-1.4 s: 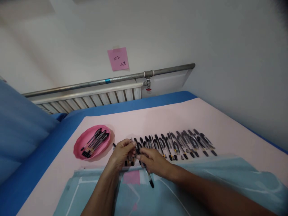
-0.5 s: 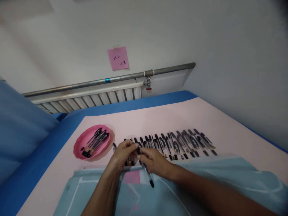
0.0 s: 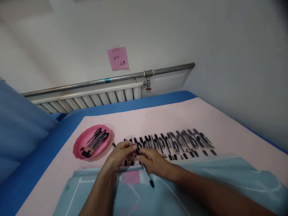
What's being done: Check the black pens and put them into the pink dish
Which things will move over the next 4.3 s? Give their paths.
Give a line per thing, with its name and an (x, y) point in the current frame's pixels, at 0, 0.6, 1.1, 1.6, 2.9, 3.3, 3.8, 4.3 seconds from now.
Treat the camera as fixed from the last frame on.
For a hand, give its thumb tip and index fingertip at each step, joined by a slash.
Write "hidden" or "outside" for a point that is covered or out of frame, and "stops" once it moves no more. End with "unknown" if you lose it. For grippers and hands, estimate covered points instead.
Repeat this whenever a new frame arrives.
black pen with clear barrel: (145, 167) (145, 167) (145, 169) (145, 169) (144, 169) (144, 168) (142, 162) (141, 161)
black pen cap: (114, 145) (114, 145) (117, 144) (119, 143) (128, 139) (130, 140) (132, 143) (133, 142)
left hand: (138, 146)/(136, 148) (137, 145)/(134, 150) (118, 141)/(117, 146) (123, 143)/(119, 147) (131, 140)/(127, 141) (134, 142)/(130, 143) (136, 144)/(132, 146) (137, 145)/(132, 148)
right hand: (138, 156)/(144, 161) (139, 157)/(142, 161) (137, 157)/(145, 161) (137, 158)/(144, 161) (137, 159)/(144, 163) (137, 159)/(144, 162) (140, 163)/(142, 163) (138, 162)/(140, 163)

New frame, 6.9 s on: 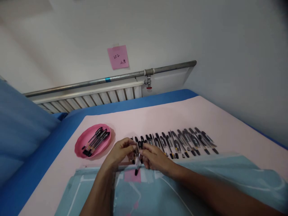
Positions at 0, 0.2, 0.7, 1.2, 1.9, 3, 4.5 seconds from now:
black pen with clear barrel: (138, 160) (139, 163) (138, 163) (140, 164) (140, 170) (141, 171) (142, 167)
thin pen ink refill: (129, 150) (129, 150) (124, 150) (123, 142) (123, 140) (123, 140) hidden
left hand: (134, 145)/(134, 145) (127, 140)/(126, 143) (123, 143)/(121, 147) (123, 137)/(122, 140) (121, 133)/(118, 130) (122, 134)/(119, 131) (127, 151)/(127, 153)
right hand: (140, 150)/(142, 154) (139, 153)/(142, 157) (138, 154)/(142, 158) (138, 156)/(140, 157) (138, 166)/(139, 167) (138, 166)/(138, 167) (138, 160)/(138, 160)

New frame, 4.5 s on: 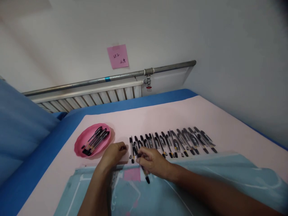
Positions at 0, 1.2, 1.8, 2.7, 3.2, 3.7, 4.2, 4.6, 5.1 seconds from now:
left hand: (126, 150)/(127, 152) (130, 139)/(130, 141) (133, 141)/(133, 143) (136, 141)/(136, 144) (137, 142)/(135, 147) (137, 143)/(136, 146) (136, 142)/(137, 145) (136, 142)/(136, 147) (125, 143)/(121, 145)

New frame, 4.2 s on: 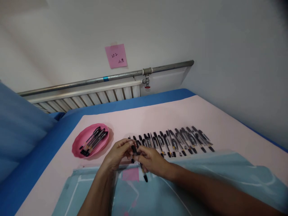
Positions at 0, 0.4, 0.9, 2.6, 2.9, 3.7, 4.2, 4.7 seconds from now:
black pen with clear barrel: (140, 164) (140, 163) (141, 163) (83, 132) (92, 134) hidden hidden hidden
black pen with clear barrel: (131, 151) (131, 151) (131, 151) (131, 151) (131, 151) (131, 151) (125, 152) (137, 156)
left hand: (134, 142)/(135, 145) (135, 142)/(134, 147) (123, 143)/(119, 145) (86, 132)/(84, 130) (93, 136)/(92, 137) (129, 143)/(127, 145) (125, 146)/(123, 149) (134, 142)/(133, 146)
right hand: (136, 157)/(137, 158) (136, 157)/(137, 158) (136, 156)/(137, 157) (136, 154)/(137, 155) (137, 156)/(136, 156) (137, 157)/(136, 158) (137, 157)/(137, 159) (137, 152)/(138, 151)

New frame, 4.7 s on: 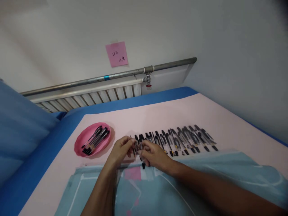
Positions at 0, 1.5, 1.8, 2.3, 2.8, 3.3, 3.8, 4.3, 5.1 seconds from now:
black pen with clear barrel: (140, 155) (140, 159) (140, 159) (140, 160) (140, 161) (142, 155) (142, 155) (141, 158) (141, 160)
thin pen ink refill: hidden (121, 134) (121, 135) (120, 135) (121, 135) (136, 131) (137, 136) hidden hidden
left hand: (136, 141)/(135, 145) (122, 133)/(120, 132) (121, 133)/(120, 132) (122, 133)/(120, 133) (122, 134)/(121, 133) (131, 139)/(132, 141) (138, 155)/(139, 155) (128, 141)/(127, 141) (128, 142)/(129, 140)
right hand: (140, 151)/(141, 150) (138, 159)/(136, 157) (138, 160)/(136, 158) (138, 161)/(137, 160) (138, 162)/(139, 162) (139, 152)/(140, 153) (140, 152)/(142, 152) (139, 159)/(142, 160) (140, 161)/(142, 162)

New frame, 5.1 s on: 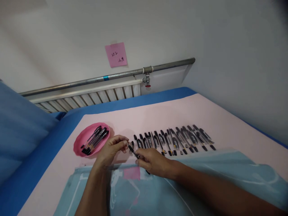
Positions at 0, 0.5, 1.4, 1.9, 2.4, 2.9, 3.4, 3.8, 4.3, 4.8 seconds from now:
left hand: (127, 142)/(128, 140) (131, 140)/(130, 142) (134, 139)/(134, 143) (133, 139)/(133, 141) (134, 139)/(134, 142) (133, 139)/(133, 141) (133, 138)/(133, 143) (133, 138)/(133, 141) (133, 138)/(133, 142) (131, 137)/(132, 139)
right hand: (139, 161)/(141, 162) (138, 158)/(141, 160) (138, 158)/(139, 158) (138, 157)/(140, 158) (138, 157)/(139, 158) (138, 157)/(141, 158) (138, 157)/(141, 159) (138, 157)/(142, 158) (139, 157)/(141, 159) (138, 153)/(141, 155)

